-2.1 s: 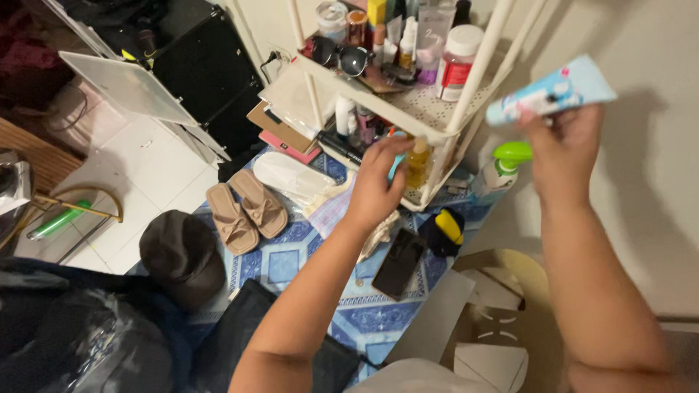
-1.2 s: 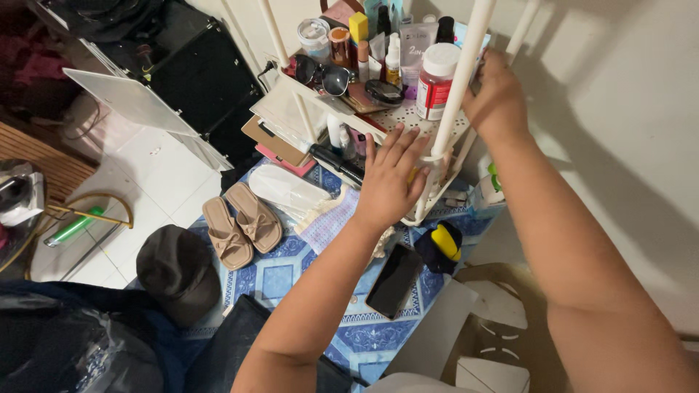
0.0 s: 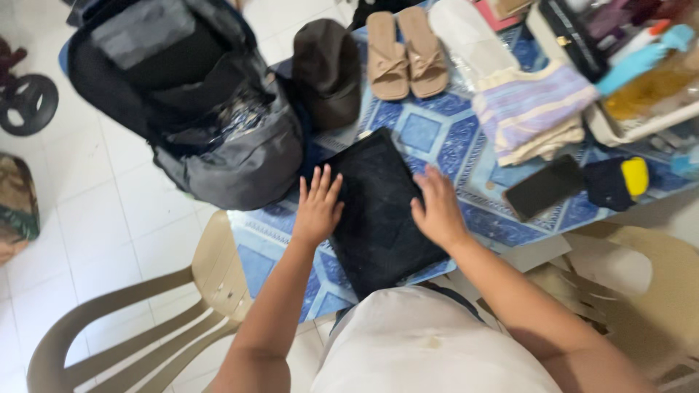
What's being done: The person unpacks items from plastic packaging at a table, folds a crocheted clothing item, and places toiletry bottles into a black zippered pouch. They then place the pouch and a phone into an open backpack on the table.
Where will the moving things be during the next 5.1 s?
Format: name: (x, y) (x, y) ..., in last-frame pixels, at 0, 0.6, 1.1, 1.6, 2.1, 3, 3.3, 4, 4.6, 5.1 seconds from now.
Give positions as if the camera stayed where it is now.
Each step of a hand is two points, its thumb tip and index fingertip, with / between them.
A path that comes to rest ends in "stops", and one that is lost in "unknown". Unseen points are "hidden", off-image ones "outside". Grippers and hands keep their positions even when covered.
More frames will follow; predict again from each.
black mesh zippered pouch: (378, 213) (370, 197) (375, 190) (384, 195) (370, 202) (392, 239) (410, 235) (420, 215) (400, 189) (398, 194)
left hand: (343, 205)/(340, 174) (360, 221)/(329, 198) (391, 246)/(384, 209) (391, 261)/(402, 227) (345, 247)/(360, 217) (439, 200)/(440, 190) (430, 188)/(423, 184) (315, 174)/(311, 178) (380, 210)/(370, 178) (345, 195)/(324, 176)
right hand: (415, 202)/(419, 175) (397, 216)/(398, 183) (393, 228)/(398, 196) (458, 192)/(480, 176) (445, 186)/(448, 170) (439, 202)/(451, 185) (454, 189)/(460, 180) (495, 152)/(506, 146) (413, 208)/(421, 177) (414, 212)/(416, 181)

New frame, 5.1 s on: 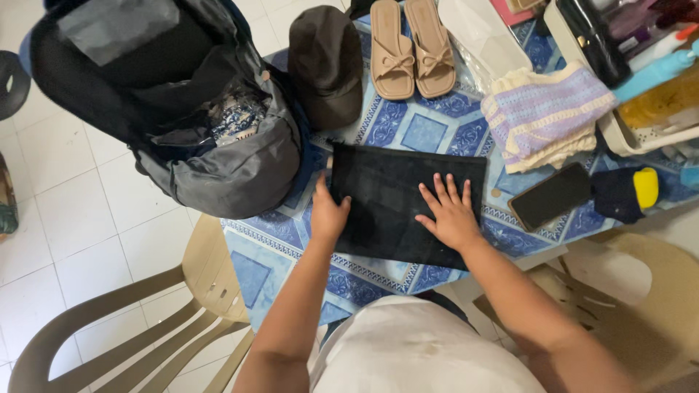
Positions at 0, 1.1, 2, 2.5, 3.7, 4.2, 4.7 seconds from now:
black mesh zippered pouch: (404, 204) (455, 182) (427, 198) (437, 202) outside outside outside
left hand: (346, 199)/(324, 179) (386, 172)/(379, 136) (378, 199)/(361, 175) (377, 215)/(378, 196) outside outside (460, 33)/(454, 14)
right hand: (417, 218)/(421, 186) (474, 219)/(472, 211) (458, 210)/(479, 198) (478, 201)/(481, 186) outside outside (498, 37)/outside

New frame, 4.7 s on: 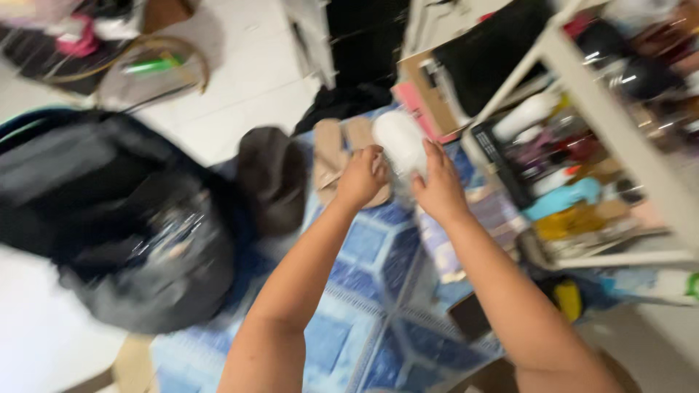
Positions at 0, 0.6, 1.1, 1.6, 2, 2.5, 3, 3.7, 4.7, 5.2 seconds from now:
clear plastic zip bag: hidden hidden (147, 274) (167, 254) (167, 255) (181, 208) (287, 283) (324, 271) (324, 292) (324, 288)
red and cream garment bundle: hidden hidden hidden (172, 252) (162, 259) (156, 223) (261, 310) (269, 308) (266, 319) (279, 297)
left hand: (384, 168)/(379, 151) (209, 299)/(190, 267) (175, 326)/(176, 320) (183, 327)/(170, 316) (183, 327)/(172, 313) (186, 323)/(163, 300) (259, 318)/(241, 285) (279, 294)/(266, 280) (308, 337)/(299, 292) (342, 237)/(342, 232)
right hand: (415, 176)/(427, 140) (303, 286)/(298, 251) (209, 288)/(196, 256) (189, 261)/(193, 246) (185, 247)/(184, 238) (203, 179)/(205, 173) (322, 239)/(321, 236) (381, 271)/(381, 268) (384, 316)/(384, 296) (368, 241)/(371, 228)

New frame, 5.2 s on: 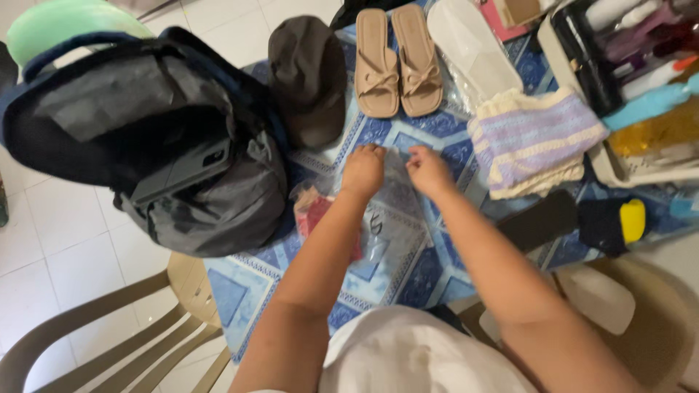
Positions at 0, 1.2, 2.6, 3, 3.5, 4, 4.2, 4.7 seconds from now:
clear plastic zip bag: (360, 213) (362, 202) (358, 232) (357, 230) (349, 232) (353, 240) (359, 238) (355, 242)
red and cream garment bundle: (319, 221) (319, 221) (319, 250) (326, 237) (380, 225) (424, 172) (418, 168) (415, 165)
left hand: (381, 162)/(380, 156) (360, 124)/(354, 119) (306, 243)/(284, 227) (300, 232)/(299, 231) (281, 235)/(281, 236) (290, 261)/(286, 263) (301, 266)/(300, 268) (324, 292)/(323, 295)
right hand: (406, 166)/(410, 152) (427, 206)/(433, 203) (395, 228)/(379, 220) (352, 234)/(355, 207) (391, 216)/(394, 198) (441, 170)/(449, 162) (447, 168)/(472, 157) (410, 226)/(418, 220)

